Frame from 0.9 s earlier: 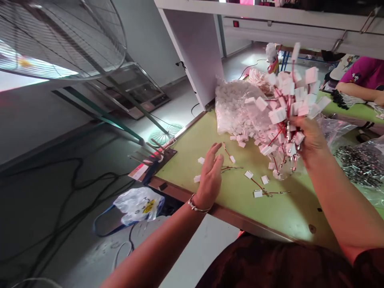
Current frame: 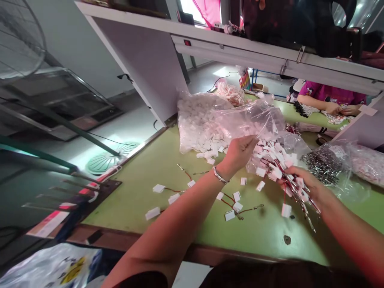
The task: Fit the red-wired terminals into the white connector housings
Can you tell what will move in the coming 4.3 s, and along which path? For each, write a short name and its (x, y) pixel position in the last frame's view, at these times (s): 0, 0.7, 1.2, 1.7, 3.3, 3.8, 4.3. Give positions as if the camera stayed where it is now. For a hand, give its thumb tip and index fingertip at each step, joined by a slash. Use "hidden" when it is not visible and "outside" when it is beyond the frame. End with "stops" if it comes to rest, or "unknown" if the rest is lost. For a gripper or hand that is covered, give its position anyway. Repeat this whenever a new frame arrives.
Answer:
clear bag of wired connectors: (259, 132) (250, 138) (251, 142) (251, 142) (258, 137) (244, 123) (248, 126)
small bunch of wired white connectors: (165, 200) (165, 200) (180, 194) (190, 190) (286, 168) hidden hidden
left hand: (258, 139)/(260, 147) (250, 134)/(253, 133) (182, 197)/(195, 172) (180, 185)/(185, 189) (291, 153)/(293, 157) unknown

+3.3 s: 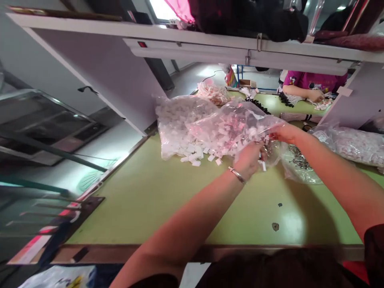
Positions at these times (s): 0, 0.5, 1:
clear bag of wired connectors: (240, 132) (224, 120) (228, 122)
right hand: (263, 130)/(263, 132) (242, 100)/(250, 104) (245, 108)/(249, 111)

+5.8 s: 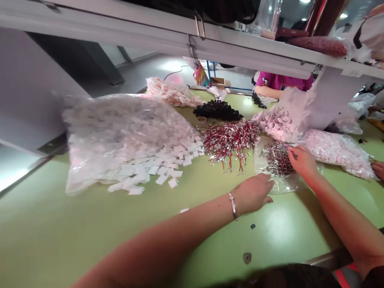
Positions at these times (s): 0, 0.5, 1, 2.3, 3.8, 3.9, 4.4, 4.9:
white connector housing: (184, 210) (184, 210) (184, 210) (184, 210) (196, 208) (205, 199) (208, 186) (211, 174)
red wire with metal terminals: hidden hidden hidden hidden hidden hidden (242, 163) (250, 169)
left hand: (269, 200)/(271, 185) (267, 201)/(268, 204) (280, 205)/(271, 199) (287, 215)/(287, 191) (196, 215)/(194, 209) (204, 203)/(204, 201) (213, 174)/(219, 173) (239, 178)/(253, 160)
right hand: (291, 151)/(291, 150) (293, 157)/(293, 161) (280, 137)/(283, 123) (302, 142)/(300, 144) (282, 162)/(281, 164) (273, 166)/(273, 169) (241, 168)/(245, 168) (245, 175)/(247, 177)

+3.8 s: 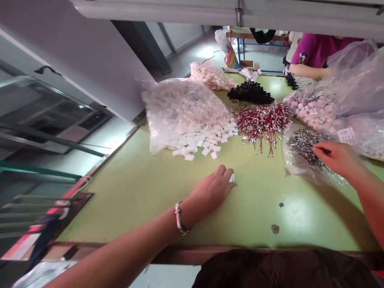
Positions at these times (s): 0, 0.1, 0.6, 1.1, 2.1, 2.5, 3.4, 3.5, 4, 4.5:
white connector housing: (232, 178) (239, 173) (241, 162) (243, 152) stops
red wire with metal terminals: hidden hidden (271, 147) (279, 153) (273, 150) stops
left hand: (231, 183)/(229, 179) (237, 175)/(237, 174) (245, 152)/(250, 153) (268, 159)/(284, 144) (276, 153)/(270, 164) (275, 153)/(270, 163) (273, 152)/(271, 161) (273, 153)/(271, 162) (276, 151)/(266, 160) (274, 152)/(268, 161)
right hand: (316, 150)/(314, 152) (306, 152)/(305, 156) (270, 150)/(273, 152) (274, 158)/(275, 160) (280, 153)/(274, 154) (282, 152)/(274, 153) (288, 146)/(287, 148) (290, 148)/(289, 150) (286, 146)/(285, 148) (280, 152)/(275, 155)

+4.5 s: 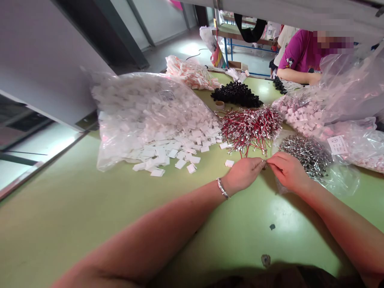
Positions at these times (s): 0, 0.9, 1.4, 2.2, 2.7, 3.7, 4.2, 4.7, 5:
white connector housing: (229, 163) (229, 163) (229, 163) (243, 165) (245, 169) (248, 244) stops
white connector housing: hidden hidden hidden hidden hidden hidden (220, 152) (244, 168) (247, 170)
red wire with metal terminals: (264, 162) (267, 165) (251, 175) (257, 162) (256, 170) (264, 232) stops
red wire with metal terminals: hidden (266, 174) (250, 185) (250, 185) (250, 185) (250, 185) (251, 176) (253, 171) (254, 172)
left hand: (265, 162)/(258, 173) (264, 171)/(261, 172) (230, 155)/(230, 161) (246, 169)/(246, 162) (248, 174)/(249, 167) (226, 146)/(227, 145) (217, 153)/(223, 151) (248, 162)/(248, 167) (247, 166)/(247, 167)
right hand: (271, 163)/(266, 165) (273, 164)/(269, 167) (258, 174)/(254, 173) (264, 164)/(263, 166) (260, 172)/(261, 179) (254, 198)/(253, 201) (260, 178)/(261, 181) (260, 174)/(261, 178) (261, 173)/(261, 179)

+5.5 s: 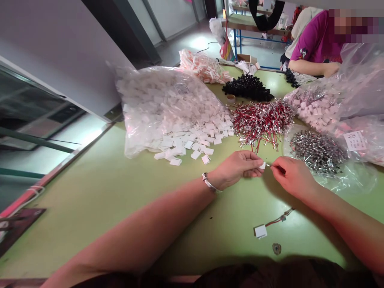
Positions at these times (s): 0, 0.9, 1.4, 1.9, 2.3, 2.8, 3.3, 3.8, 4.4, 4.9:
white connector housing: (263, 166) (263, 168) (264, 182) (256, 221) stops
red wire with metal terminals: (270, 166) (271, 169) (280, 191) (275, 212) stops
red wire with metal terminals: hidden hidden hidden (270, 143) (267, 159) (266, 165) (261, 152) (267, 158) (266, 163) (267, 162)
left hand: (264, 162)/(260, 165) (268, 172)/(264, 171) (266, 186)/(265, 185) (265, 199)/(257, 200) (264, 165)/(269, 163) (264, 164)/(264, 170) (262, 154)/(262, 160) (268, 161)/(266, 168) (262, 167)/(263, 174) (265, 164)/(263, 170)
right hand: (275, 167)/(274, 173) (274, 170)/(273, 175) (277, 170)/(278, 176) (272, 148)/(276, 154) (271, 163)/(272, 162) (298, 151)/(298, 155) (278, 159)/(276, 158) (273, 159)/(272, 159) (269, 167)/(268, 171) (293, 144)/(290, 145)

